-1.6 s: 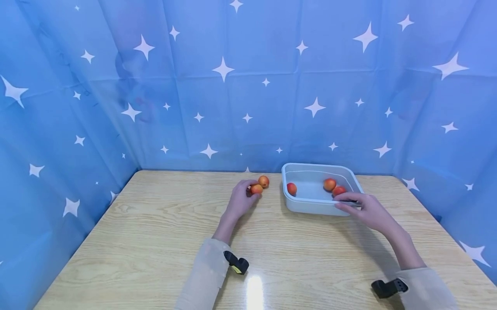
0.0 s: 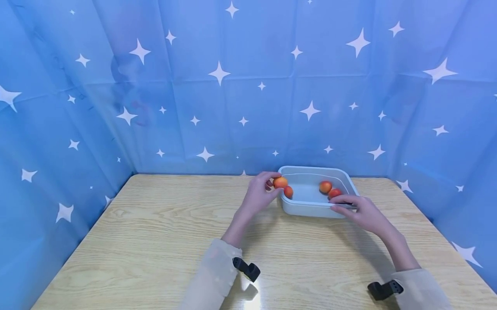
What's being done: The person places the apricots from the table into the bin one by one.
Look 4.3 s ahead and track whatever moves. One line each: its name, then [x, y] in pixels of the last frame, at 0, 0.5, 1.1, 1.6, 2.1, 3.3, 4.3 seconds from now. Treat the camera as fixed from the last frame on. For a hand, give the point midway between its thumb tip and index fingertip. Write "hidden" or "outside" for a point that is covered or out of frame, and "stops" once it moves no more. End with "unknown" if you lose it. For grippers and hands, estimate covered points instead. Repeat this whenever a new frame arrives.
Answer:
orange-red apricot: [280, 183] [294, 187] [322, 195] stops
left hand: [288, 183] [302, 189] [304, 187] [294, 179] [282, 173] [268, 176] [268, 184]

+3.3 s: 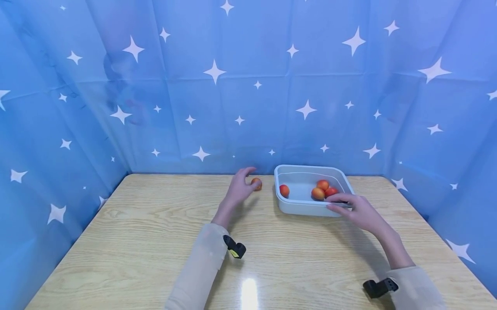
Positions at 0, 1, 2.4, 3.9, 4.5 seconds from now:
orange-red apricot: [256, 184] [255, 185] [257, 183] [276, 178] [289, 187]
left hand: [264, 175] [264, 183] [266, 182] [284, 178] [298, 188]

